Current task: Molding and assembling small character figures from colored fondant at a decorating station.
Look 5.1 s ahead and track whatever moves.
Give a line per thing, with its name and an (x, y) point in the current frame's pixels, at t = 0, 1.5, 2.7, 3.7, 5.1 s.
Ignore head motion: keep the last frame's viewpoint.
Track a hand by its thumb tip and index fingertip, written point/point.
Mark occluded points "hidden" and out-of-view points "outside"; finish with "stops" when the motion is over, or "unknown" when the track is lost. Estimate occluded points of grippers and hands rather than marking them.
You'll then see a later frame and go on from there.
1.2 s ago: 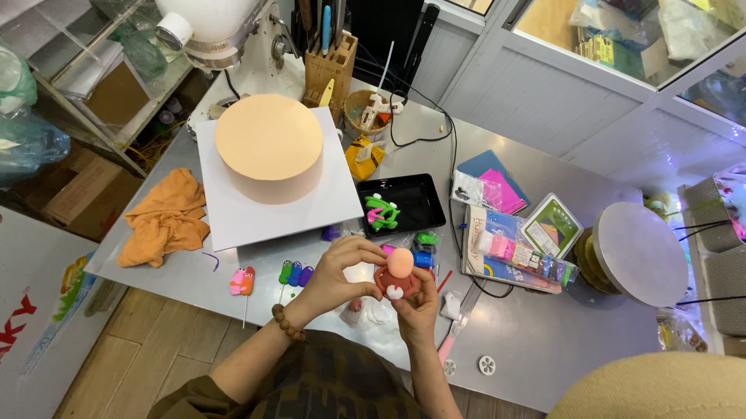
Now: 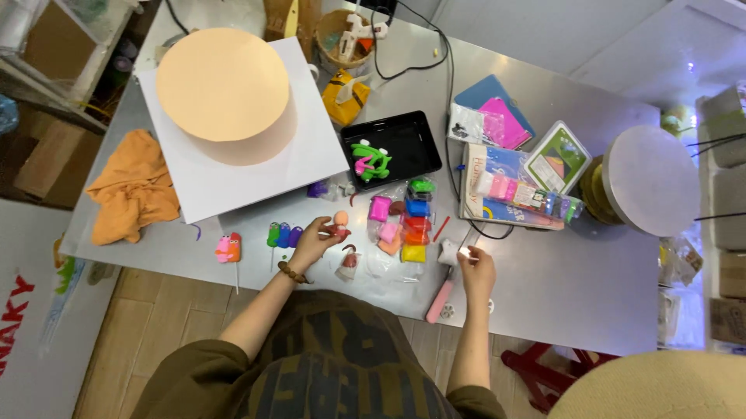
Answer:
white fondant packet: (451, 251) (373, 298) (453, 230) stops
left hand: (341, 242)/(332, 222) (366, 280)/(361, 284) (368, 268)/(373, 257) (371, 259)/(366, 257) (349, 249)/(346, 242)
right hand: (455, 256)/(468, 249) (378, 308)/(372, 291) (376, 272)/(365, 270) (377, 260)/(372, 264) (365, 227)/(364, 219)

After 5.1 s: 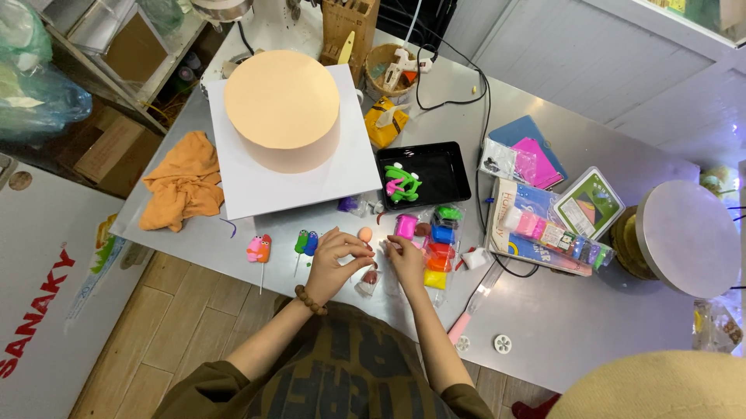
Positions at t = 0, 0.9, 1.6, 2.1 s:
left hand: (376, 263)/(374, 256) (419, 300)/(418, 272) (422, 308)/(423, 276) (423, 306)/(428, 267)
right hand: (389, 247)/(389, 239) (476, 252)/(446, 208) (483, 257)/(452, 209) (486, 256)/(454, 207)

